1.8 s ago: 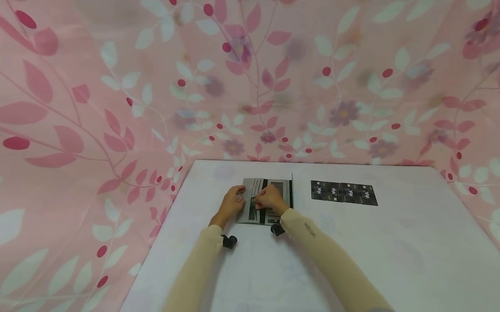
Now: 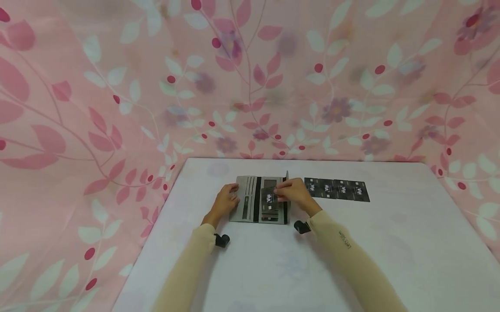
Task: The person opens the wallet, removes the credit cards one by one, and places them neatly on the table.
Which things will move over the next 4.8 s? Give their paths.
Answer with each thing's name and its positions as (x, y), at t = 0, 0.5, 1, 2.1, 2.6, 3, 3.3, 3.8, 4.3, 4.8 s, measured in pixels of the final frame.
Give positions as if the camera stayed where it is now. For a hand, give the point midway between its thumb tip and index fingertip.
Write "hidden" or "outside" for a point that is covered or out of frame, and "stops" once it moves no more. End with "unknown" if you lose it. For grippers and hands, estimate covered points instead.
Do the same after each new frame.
black VIP card: (270, 200) (305, 202) (316, 208) stops
right hand: (275, 190) (312, 195) (322, 201) (317, 204) (316, 203) (289, 189) (250, 201) (248, 204) (247, 204) (244, 206)

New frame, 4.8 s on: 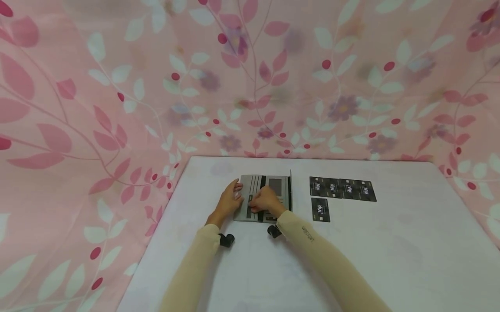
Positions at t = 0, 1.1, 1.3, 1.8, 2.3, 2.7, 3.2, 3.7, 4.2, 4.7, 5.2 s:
black VIP card: (251, 207) (256, 207) (258, 206) (270, 201) (312, 197) (337, 206) (339, 211) stops
right hand: (248, 205) (259, 203) (261, 202) (274, 195) (318, 193) (343, 201) (345, 207) (343, 208) (335, 201) (276, 190) (260, 192)

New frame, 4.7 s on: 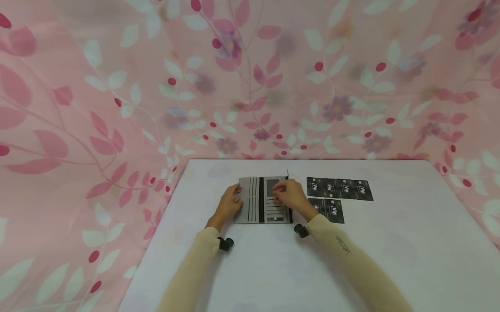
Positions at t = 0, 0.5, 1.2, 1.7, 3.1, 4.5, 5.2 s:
blue card: hidden hidden hidden hidden (280, 191) (352, 210) (350, 211)
right hand: (273, 191) (258, 193) (251, 196) (253, 194) (286, 187) (358, 208) (356, 209)

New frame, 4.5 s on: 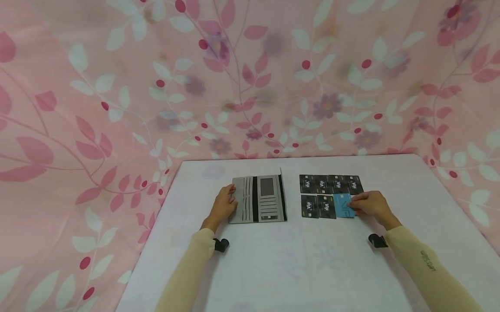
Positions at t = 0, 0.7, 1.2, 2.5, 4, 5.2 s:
gray wallet: (258, 199) (258, 199) (258, 199) (266, 215) stops
black VIP card: (269, 218) (269, 218) (269, 218) (269, 218) (289, 203) (289, 203)
left hand: (233, 193) (233, 193) (235, 192) (233, 228) (247, 203) (247, 204)
right hand: (350, 204) (348, 205) (337, 200) (286, 185) (286, 200) (288, 199)

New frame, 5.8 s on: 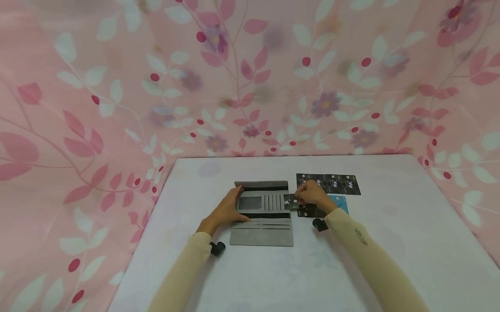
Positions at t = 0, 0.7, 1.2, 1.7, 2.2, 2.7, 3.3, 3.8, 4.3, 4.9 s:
black VIP card: (291, 203) (292, 203) (298, 204) (313, 201) (333, 203) (360, 207) stops
right hand: (294, 197) (285, 196) (300, 198) (317, 195) (342, 200) (368, 209) (367, 212) (365, 213) (351, 202) (270, 194)

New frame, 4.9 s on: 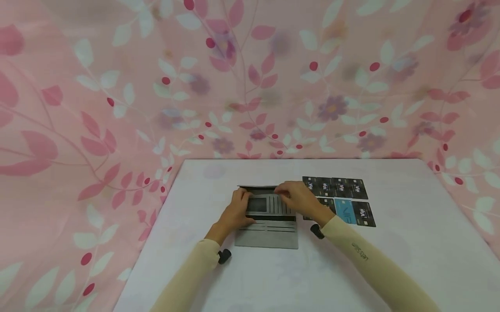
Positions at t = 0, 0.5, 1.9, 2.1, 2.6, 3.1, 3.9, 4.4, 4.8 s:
pale lavender card: hidden hidden (263, 191) (267, 185) (307, 176) (365, 188) (383, 203) (379, 202) (379, 202)
right hand: (276, 195) (269, 202) (267, 192) (271, 185) (313, 174) (373, 187) (391, 205) (388, 205) (386, 206)

